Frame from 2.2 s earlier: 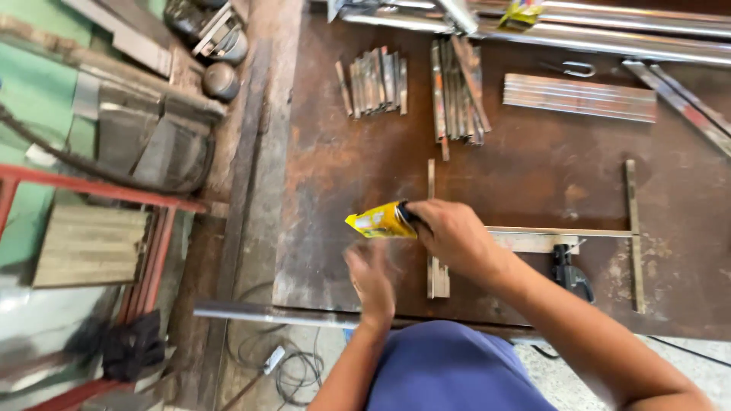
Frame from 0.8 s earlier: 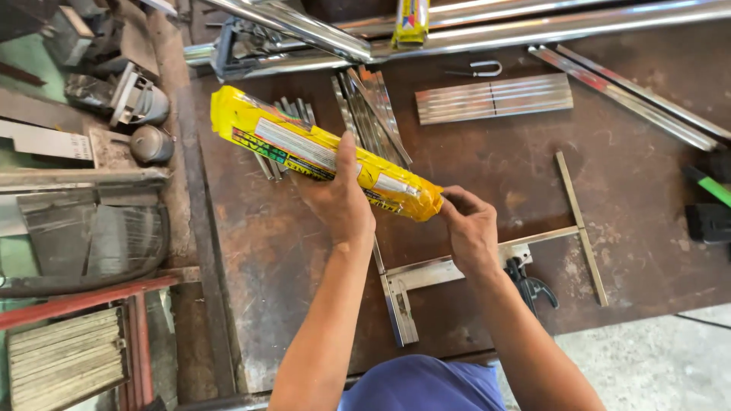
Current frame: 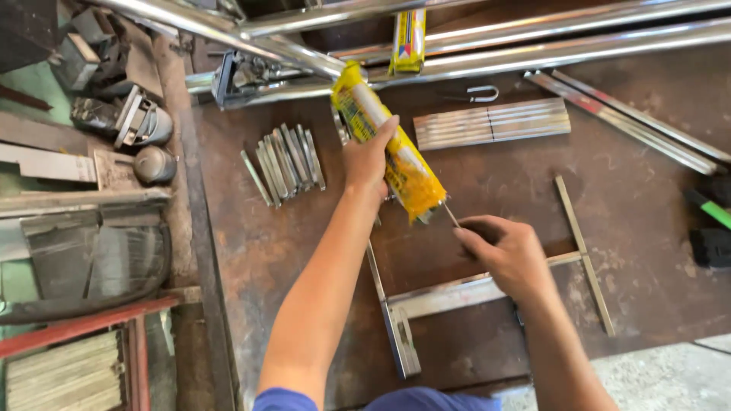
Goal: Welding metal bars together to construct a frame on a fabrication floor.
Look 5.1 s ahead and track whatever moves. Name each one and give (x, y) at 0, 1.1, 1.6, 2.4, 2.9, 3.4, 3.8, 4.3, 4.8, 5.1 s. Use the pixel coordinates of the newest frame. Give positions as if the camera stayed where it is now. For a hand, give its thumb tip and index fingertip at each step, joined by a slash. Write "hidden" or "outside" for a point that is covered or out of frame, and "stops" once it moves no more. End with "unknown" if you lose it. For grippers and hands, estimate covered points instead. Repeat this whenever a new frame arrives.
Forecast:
yellow welding electrode packet: (388, 143) (375, 46) hidden hidden hidden hidden hidden hidden hidden hidden
long welding electrode: (451, 217) (412, 193) (334, 351) outside outside outside (309, 381) outside outside outside
black electrode holder: (533, 319) (533, 319) (533, 319) (533, 319) (541, 394) (530, 377) (501, 286) outside outside outside
short used electrode stub: hidden hidden hidden (536, 270) (540, 357) (515, 311) (462, 253) (422, 208) stops
left hand: (401, 115)/(380, 128) (354, 148)/(361, 151) (329, 362)/(329, 350) outside outside outside (323, 380)/(330, 356) outside/(280, 394) outside outside
right hand: (456, 236)/(458, 228) (431, 229)/(425, 228) (414, 382)/(416, 383) (559, 328)/(569, 323) (561, 407)/(555, 401) (558, 378)/(531, 356) (485, 268)/(498, 284) (424, 405)/outside outside outside

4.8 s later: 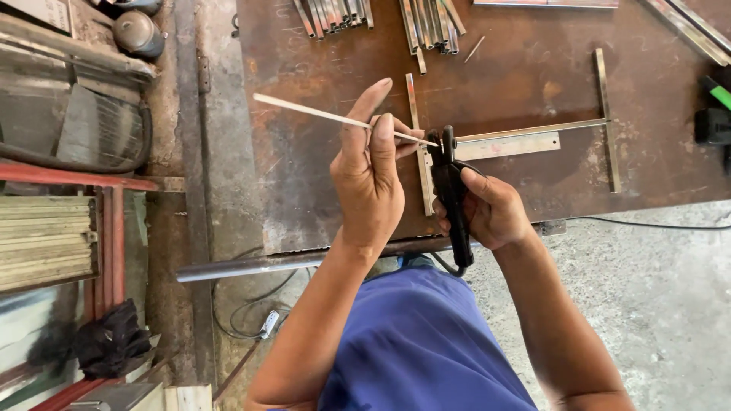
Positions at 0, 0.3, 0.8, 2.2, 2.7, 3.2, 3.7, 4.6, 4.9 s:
long welding electrode: (346, 120) (322, 143) (211, 244) outside outside hidden hidden hidden hidden
black electrode holder: (451, 196) (429, 201) (357, 261) outside outside hidden hidden (602, 389) (556, 368)
left hand: (382, 124)/(378, 84) (359, 147)/(352, 108) (268, 270)/(266, 259) outside outside outside outside (369, 280)/(362, 268) (376, 257)/(363, 233)
right hand: (471, 171)/(446, 193) (452, 180)/(421, 189) (349, 249)/(327, 255) outside outside unknown

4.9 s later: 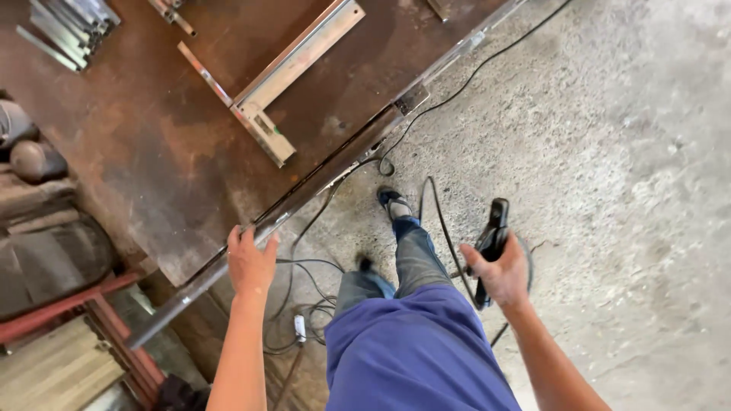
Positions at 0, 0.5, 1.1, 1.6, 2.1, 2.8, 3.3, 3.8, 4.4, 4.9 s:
long welding electrode: hidden (419, 182) (415, 214) (428, 161) (444, 89) outside outside outside (304, 41) (282, 27)
black electrode holder: (492, 245) (442, 248) (427, 268) (444, 269) (472, 196) (400, 79) (408, 13) (403, 11) (385, 79) (363, 63)
left hand: (276, 241)/(252, 227) (272, 243)/(253, 226) (267, 243)/(247, 225) (268, 238)/(246, 225) (262, 159)/(244, 160) (266, 118)/(244, 137) (251, 112)/(238, 131) (264, 114)/(237, 134) (199, 112)/(188, 118) unknown
right hand: (460, 246)/(483, 245) (402, 253)/(445, 258) (388, 268)/(423, 273) (415, 260)/(442, 270) (439, 197)/(473, 187) (374, 108)/(400, 75) (387, 49)/(408, 14) (391, 59)/(394, 10) (390, 109)/(377, 59) (370, 94)/(357, 49)

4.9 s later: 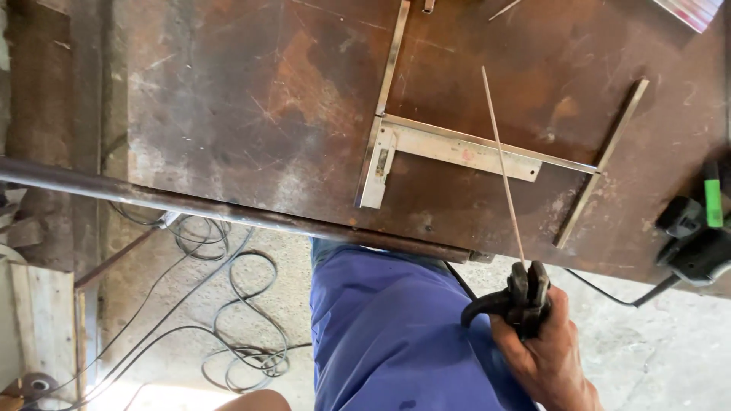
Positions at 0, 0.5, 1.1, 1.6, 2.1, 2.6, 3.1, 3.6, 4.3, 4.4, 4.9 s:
long welding electrode: (503, 166) (469, 186) (423, 193) (422, 196) (423, 195) (424, 194) (424, 193) (426, 194) (430, 192) stops
black electrode holder: (522, 301) (510, 314) (475, 297) (473, 286) (476, 282) (478, 280) (479, 279) (483, 278) (489, 272) stops
right hand: (500, 323)/(530, 287) (489, 343)/(517, 294) (462, 325)/(485, 282) (462, 312)/(482, 276) (465, 308)/(484, 276) (467, 304)/(487, 271) (467, 303)/(485, 270) (469, 303)/(487, 270) (475, 300)/(490, 266) (474, 300)/(492, 267) (480, 303)/(492, 263)

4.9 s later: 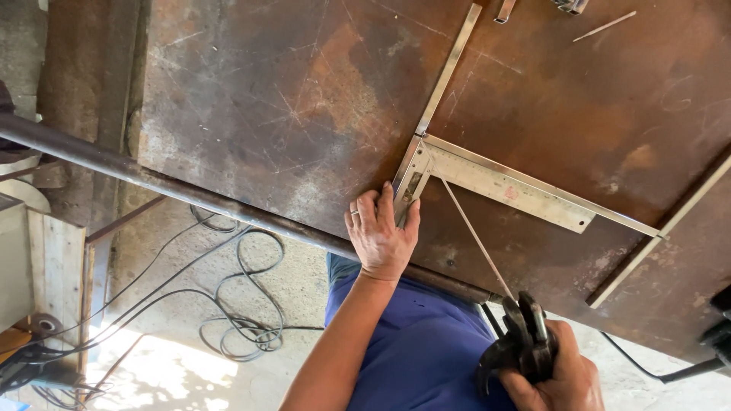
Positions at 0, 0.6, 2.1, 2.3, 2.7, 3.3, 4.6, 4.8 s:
long welding electrode: (473, 233) (476, 232) (476, 361) (481, 359) (489, 363) (481, 353) (418, 237) (419, 223)
black electrode holder: (528, 339) (528, 342) outside outside outside outside (416, 359) (417, 352)
left hand: (414, 198)/(388, 183) (415, 198)/(389, 183) (420, 213)/(391, 179) (417, 201)/(387, 180) (415, 192)/(384, 176) (417, 203)/(403, 176) (420, 197)/(404, 168) (421, 194)/(403, 165)
right hand: (508, 373)/(529, 330) (505, 374)/(531, 333) outside outside outside outside (387, 384)/(420, 353) (389, 375)/(421, 351)

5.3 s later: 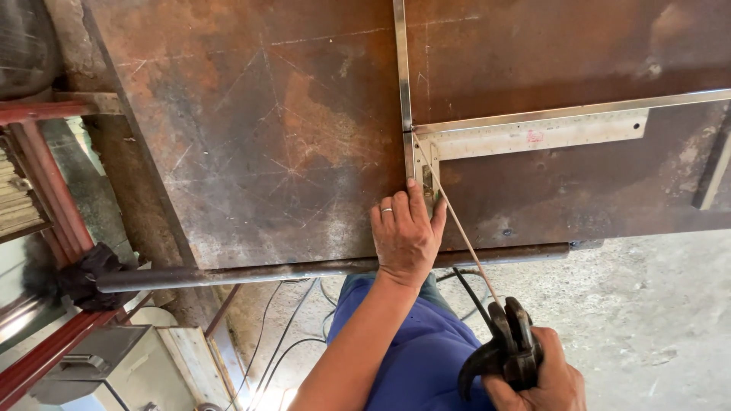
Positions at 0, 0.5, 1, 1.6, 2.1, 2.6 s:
long welding electrode: (455, 217) (455, 217) (460, 223) (474, 223) (470, 226) (716, 250)
black electrode holder: (513, 345) (513, 341) (520, 348) (535, 355) (525, 352) (722, 407)
left hand: (440, 195)/(409, 176) (440, 194)/(408, 176) (439, 195)/(412, 172) (440, 194)/(409, 177) (441, 192)/(408, 176) (453, 204)/(423, 190)
right hand: (492, 376)/(516, 338) (493, 372)/(516, 336) (498, 377)/(510, 342) (508, 389)/(540, 348) (503, 383)/(532, 343) (660, 408)/(702, 394)

